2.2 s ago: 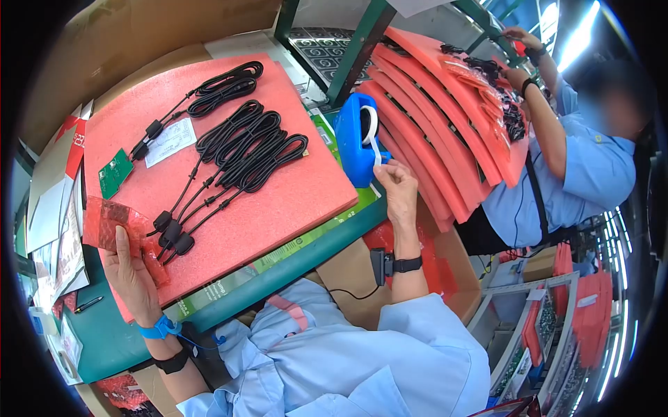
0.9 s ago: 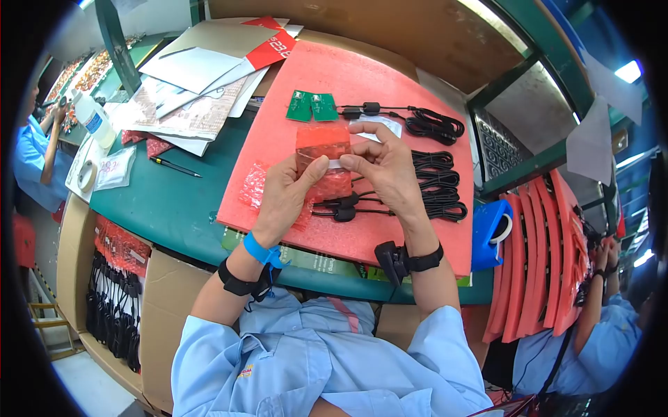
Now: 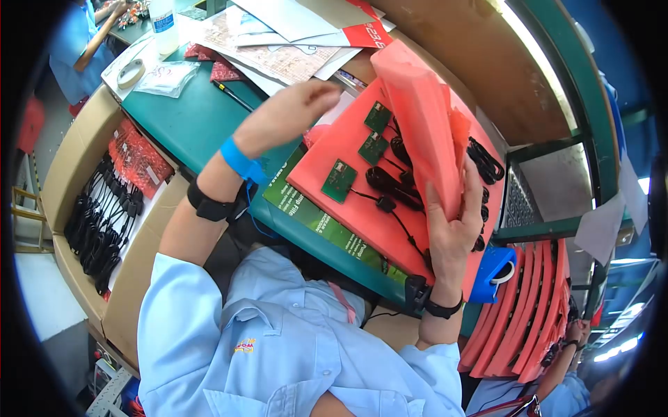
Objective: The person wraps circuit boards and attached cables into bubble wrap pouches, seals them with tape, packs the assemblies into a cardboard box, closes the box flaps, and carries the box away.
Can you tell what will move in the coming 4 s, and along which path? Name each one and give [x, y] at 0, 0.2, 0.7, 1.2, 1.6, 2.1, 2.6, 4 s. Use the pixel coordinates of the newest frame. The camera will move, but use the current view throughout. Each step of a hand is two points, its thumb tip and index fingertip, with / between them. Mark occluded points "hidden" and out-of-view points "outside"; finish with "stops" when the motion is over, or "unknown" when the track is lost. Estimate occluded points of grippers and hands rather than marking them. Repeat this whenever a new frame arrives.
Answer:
pink foam sheet: [433, 141] [421, 157] [447, 143] [414, 161] [400, 164] stops
pink foam sheet with bare circuit boards: [360, 198] [346, 201] [395, 159] [357, 178] [361, 226] hidden hidden hidden
red bubble wrap pouch: hidden hidden [341, 188] [298, 114] [347, 80] [369, 140] [375, 102] [367, 153]
green circuit board with cable: [411, 105] [411, 105] [411, 105] [411, 105] [411, 105] [414, 108] [520, 125] [364, 169]
left hand: [336, 104]/[333, 102] [317, 142]/[310, 131] [336, 132]/[341, 123] [278, 113]/[274, 107] [310, 111]/[300, 98] [351, 133]/[344, 122] [358, 100]/[361, 94] [370, 135]/[381, 144]
right hand: [418, 199]/[458, 156] [398, 199]/[427, 161] [407, 199]/[446, 151] [383, 213]/[405, 168] [407, 177]/[408, 160] [435, 116]/[435, 116] [534, 140]/[529, 142] [394, 180]/[381, 164]

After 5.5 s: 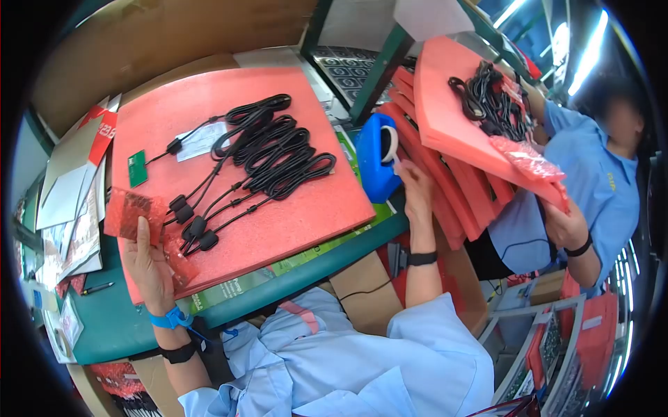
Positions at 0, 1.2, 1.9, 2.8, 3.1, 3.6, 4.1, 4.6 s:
red bubble wrap pouch: [136, 216] [177, 193] [138, 209] [138, 209] [138, 209] [138, 209] hidden hidden
green circuit board with cable: [136, 217] [176, 200] [138, 209] [138, 209] [138, 209] [138, 209] hidden hidden
white tape strip: [396, 160] [185, 196] hidden [133, 199] [133, 199] hidden hidden hidden
pink foam tray with wrapped cables: [480, 115] [480, 115] [480, 115] [404, 144] [367, 186] [287, 192] [215, 192] [213, 185]
left hand: [140, 221]/[136, 203] [159, 223]/[152, 211] [126, 170]/[126, 138] [283, 108]/[299, 110] [189, 89]/[199, 68] [80, 82]/[96, 63] [102, 101]/[100, 100] [82, 236]/[78, 217]
right hand: [398, 169]/[398, 165] [155, 211]/[141, 176] [418, 230]/[408, 220] [445, 269]/[380, 274] [432, 387]/[403, 407] [537, 254]/[533, 219] [351, 220]/[351, 207] [316, 232]/[322, 227]

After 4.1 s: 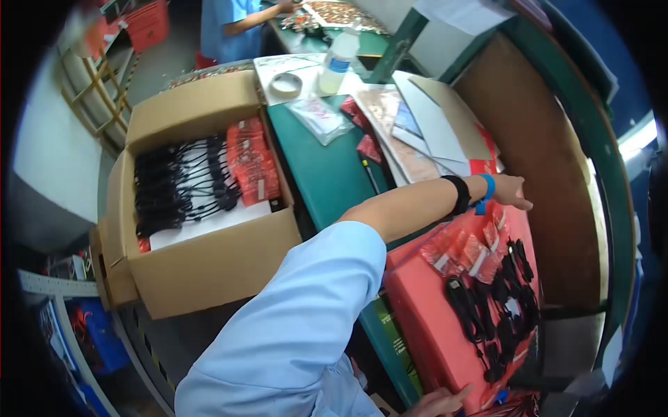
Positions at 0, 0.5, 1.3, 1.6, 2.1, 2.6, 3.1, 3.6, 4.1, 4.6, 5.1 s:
pink foam tray with wrapped cables: [470, 302] [466, 293] [457, 287] stops
bunch of black cables with wrapped boards: [485, 292] [485, 292] [521, 287] [525, 285] [521, 288] [503, 280] [513, 286] [536, 293] [494, 296] [538, 290] [565, 264]
left hand: [531, 206]/[520, 185] [469, 215]/[471, 200] [481, 243]/[482, 230] [495, 233]/[492, 222] [496, 221]/[487, 218] [498, 218]/[488, 217] [474, 241]/[468, 227] [483, 225]/[485, 218] [442, 245]/[452, 233] [483, 243]/[481, 227] [526, 213]/[524, 204]
right hand: [470, 394]/[473, 390] [459, 377]/[448, 375] [507, 319]/[516, 313] [506, 325]/[516, 317] [520, 320]/[522, 314] [523, 315]/[535, 304] [504, 334]/[513, 326] [530, 330]/[542, 318] [484, 353]/[500, 336] [506, 345]/[515, 332] [549, 300]/[560, 289]

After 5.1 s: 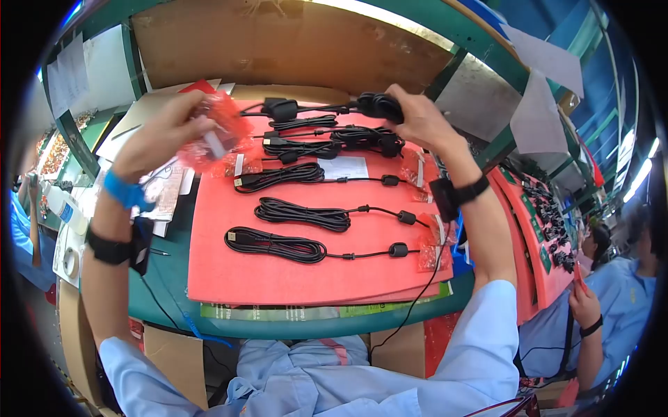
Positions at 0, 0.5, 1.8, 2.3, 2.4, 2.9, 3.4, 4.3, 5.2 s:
bunch of black cables with wrapped boards: [287, 109] [302, 106] [297, 145] [282, 152] [271, 129] [248, 151] [217, 195] [245, 162] [122, 355]
left hand: [211, 125]/[210, 117] [240, 123]/[239, 120] [242, 154]/[239, 143] [233, 172]/[225, 149] [228, 159]/[222, 131] [236, 170]/[230, 122] [230, 164]/[220, 128] [211, 162]/[190, 122] unknown
right hand: [389, 126]/[389, 103] [389, 113]/[383, 95] [382, 151]/[370, 135] [383, 148]/[378, 120] [378, 141]/[377, 109] [306, 157]/[291, 115] [243, 151]/[234, 131] [230, 141]/[237, 116] unknown

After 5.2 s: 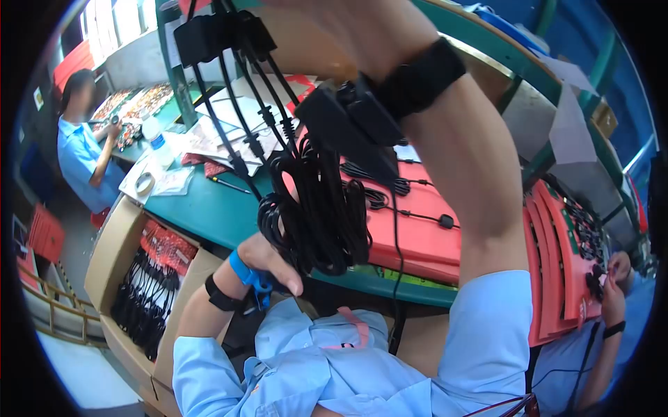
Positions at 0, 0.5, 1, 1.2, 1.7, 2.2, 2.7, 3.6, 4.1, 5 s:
bunch of black cables with wrapped boards: [282, 142] [197, 177] [159, 301] [163, 301] [169, 301] [166, 295] [165, 301] [177, 308] stops
large open cardboard box: [146, 292] [146, 292] [146, 292] [146, 292] [146, 292] [146, 292] [146, 292] [146, 292] [146, 292] [150, 314]

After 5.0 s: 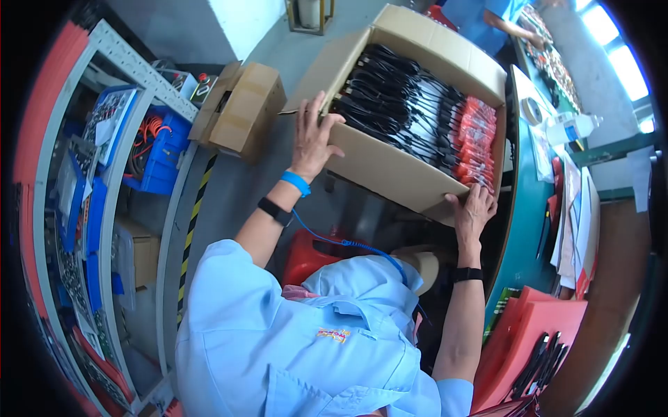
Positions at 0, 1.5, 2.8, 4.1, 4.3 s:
large open cardboard box: [412, 120] [414, 120] [409, 134] stops
left hand: [337, 150]/[339, 119] [343, 141]/[343, 119] [365, 57]/[353, 40] [357, 62]/[351, 43] [357, 62]/[351, 43]
right hand: [446, 194]/[471, 187] [464, 198]/[478, 185] [486, 170]/[488, 156] stops

